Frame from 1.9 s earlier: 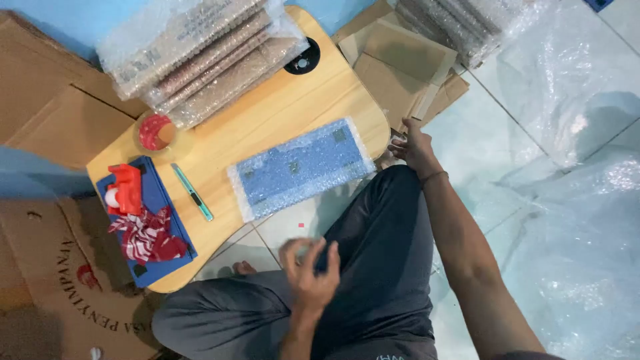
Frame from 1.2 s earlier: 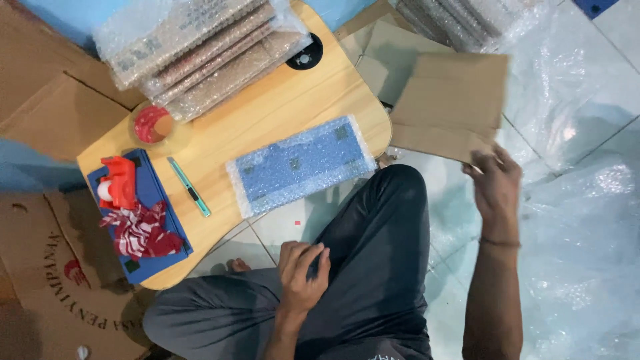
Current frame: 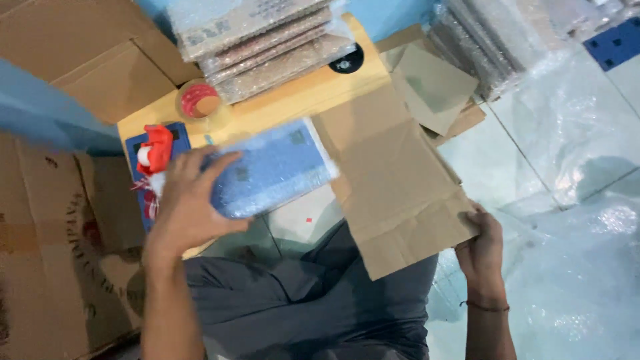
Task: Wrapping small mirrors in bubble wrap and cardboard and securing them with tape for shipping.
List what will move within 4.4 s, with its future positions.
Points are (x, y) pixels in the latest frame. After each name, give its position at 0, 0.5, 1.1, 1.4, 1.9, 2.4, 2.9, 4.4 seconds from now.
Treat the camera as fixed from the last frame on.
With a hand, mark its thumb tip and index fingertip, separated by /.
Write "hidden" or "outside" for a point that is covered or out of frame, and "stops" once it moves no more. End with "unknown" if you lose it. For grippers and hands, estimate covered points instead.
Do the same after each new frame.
brown cardboard sheet: (392, 180) (314, 147) (307, 145) (307, 145) (307, 151) (306, 150) (301, 141) (300, 137)
blue bubble-wrapped mirror: (250, 175) (324, 145) (309, 146) (307, 152) (304, 151) (301, 150) stops
left hand: (253, 229)/(240, 155) (319, 190)/(318, 142) (306, 187)/(307, 143) (304, 191)/(307, 145) (265, 211)/(274, 185) (261, 206)/(278, 182) (271, 193)/(280, 185) (275, 181)/(274, 161)
right hand: (472, 215)/(459, 200) (381, 196)/(378, 180) (379, 196)/(380, 171) (354, 181)/(347, 168) (352, 167)/(343, 155) (350, 164)/(339, 158) (343, 174)/(337, 160) (338, 178)/(346, 122)

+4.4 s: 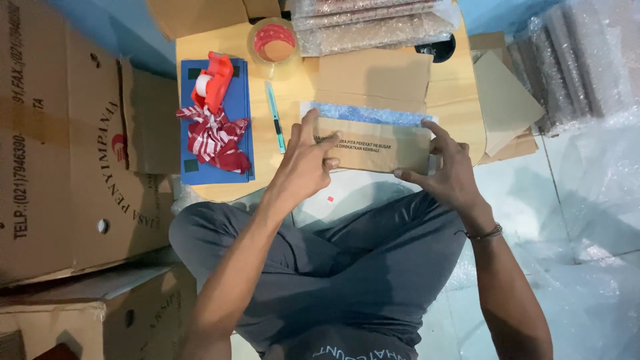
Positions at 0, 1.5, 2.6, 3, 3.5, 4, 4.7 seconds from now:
left hand: (336, 160)/(341, 139) (340, 185)/(344, 117) (364, 169)/(350, 107) (365, 168)/(351, 104) (360, 166)/(349, 106) (331, 175)/(343, 187) (356, 162)/(366, 186)
right hand: (398, 177)/(427, 122) (368, 185)/(391, 114) (370, 167)/(393, 109) (398, 172)/(382, 192) (400, 159)/(386, 180) (402, 158)/(386, 180) (410, 166)/(394, 188)

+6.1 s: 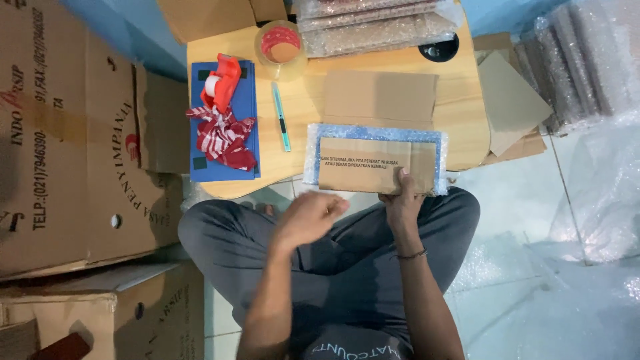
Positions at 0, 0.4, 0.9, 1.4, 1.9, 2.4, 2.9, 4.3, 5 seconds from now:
blue bubble-wrapped mirror: (376, 159) (380, 157) (380, 155) (377, 155) (382, 154) (381, 153) (379, 145) stops
clear packing tape roll with red core: (280, 46) (280, 46) (280, 46) (280, 46) (280, 46) (280, 46) (280, 46) (289, 44) (384, 127)
left hand: (340, 204)/(342, 212) (357, 141)/(388, 62) (387, 104)/(392, 103) (395, 111)/(397, 104) (382, 145)/(403, 125) (371, 189)/(401, 126) (369, 177)/(392, 124) (299, 76)/(296, 57) (349, 130)/(365, 125)
right hand: (406, 169)/(405, 166) (408, 169)/(405, 165) (407, 168)/(407, 165) (406, 167)/(405, 162) (411, 163)/(416, 170) (405, 188)/(408, 209) (406, 168)/(396, 126) (411, 166)/(388, 123) (383, 177)/(389, 123)

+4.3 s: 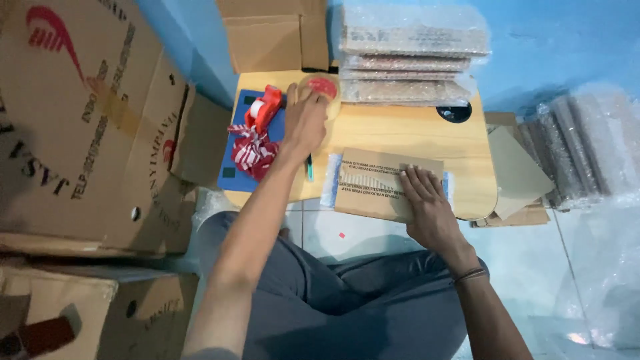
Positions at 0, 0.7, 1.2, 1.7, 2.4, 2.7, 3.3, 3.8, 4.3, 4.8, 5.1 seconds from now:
clear packing tape roll with red core: (319, 94) (398, 173) (400, 177) (396, 183) (391, 188) (391, 187) (395, 176) (399, 168) (415, 166) (407, 174) (401, 173)
left hand: (323, 121)/(323, 105) (366, 173)/(381, 170) (394, 216)/(387, 170) (375, 215)/(376, 184) (376, 219)/(368, 189) (390, 210)/(371, 191) (391, 190)/(374, 171) (404, 165)/(385, 161) (413, 196)/(408, 146) (391, 183)/(420, 160) (388, 189)/(409, 153)
right hand: (418, 213)/(400, 172) (391, 220)/(401, 171) (401, 224)/(405, 179) (420, 171)/(411, 162) (431, 185)/(422, 188) (442, 177)/(430, 183) (455, 172)/(440, 177) (463, 176)/(448, 181) (466, 184)/(451, 187) (457, 188)/(447, 195) (443, 201)/(441, 202)

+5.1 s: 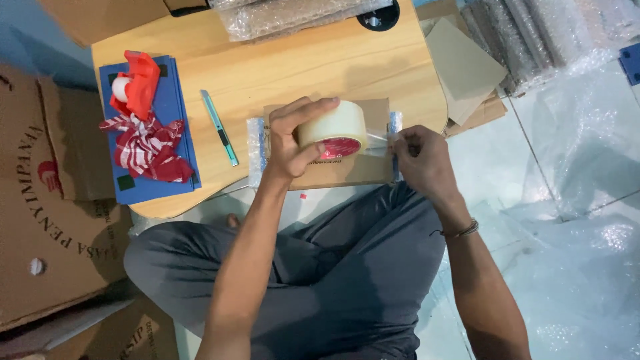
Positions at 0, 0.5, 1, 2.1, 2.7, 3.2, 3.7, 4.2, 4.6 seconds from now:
brown cardboard sheet: (328, 144) (328, 144) (328, 144) (328, 144) (328, 144) (328, 144) (328, 144) (328, 144) (315, 150)
clear packing tape roll with red core: (332, 130) (336, 131) (341, 131) (304, 146) (286, 149) (258, 176) (254, 188) hidden hidden
left hand: (326, 153)/(338, 100) (346, 150)/(352, 105) (345, 151)/(354, 108) (326, 158)/(333, 133) (276, 167)/(291, 119) (267, 193)/(275, 158) (257, 200)/(259, 174) (263, 197)/(259, 199) (258, 199)/(254, 187)
right hand: (397, 141)/(396, 141) (396, 137)/(398, 138) (398, 136)/(411, 117) (377, 147)/(382, 137) (378, 146)/(381, 138) (374, 145)/(377, 133) (378, 143)/(377, 129) (371, 133)/(385, 131) (368, 132)/(372, 129)

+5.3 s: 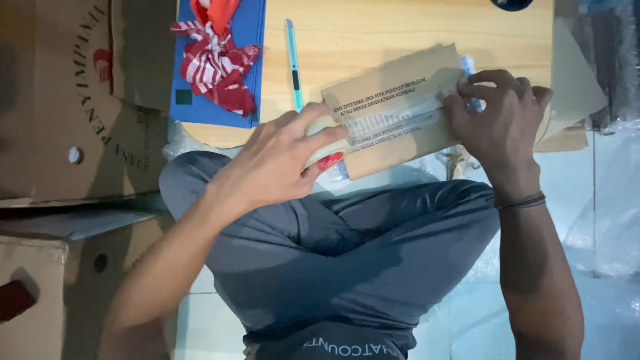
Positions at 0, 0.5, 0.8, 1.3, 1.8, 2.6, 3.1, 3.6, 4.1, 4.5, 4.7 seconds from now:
brown cardboard sheet: (397, 110) (394, 116) (391, 115) (389, 119) (392, 118) (399, 111) (405, 107) stops
blue bubble-wrapped mirror: (397, 115) (394, 121) (390, 121) (389, 124) (392, 124) (398, 117) (405, 112) (410, 115) stops
clear packing tape roll with red core: (322, 142) (321, 149) (322, 149) (319, 151) (309, 154) (308, 148) (315, 152) (313, 159) (314, 157) (309, 156) (309, 158)
left hand: (313, 162)/(342, 132) (316, 162)/(336, 134) (318, 167)/(338, 141) (311, 166)/(336, 127) (308, 175)/(326, 134) (302, 173)/(324, 132) (305, 178)/(325, 133) (308, 183)/(327, 153) (308, 176)/(333, 149) (301, 181)/(327, 150) (299, 183)/(322, 152)
right hand: (445, 92)/(461, 89) (468, 80)/(475, 76) (496, 77)/(519, 67) (400, 115)/(408, 67) (390, 130)/(411, 64) (369, 103)/(381, 69) (339, 132)/(373, 64) (341, 136)/(378, 65) (343, 143)/(376, 65) (344, 150)/(378, 64) (361, 131)/(380, 72)

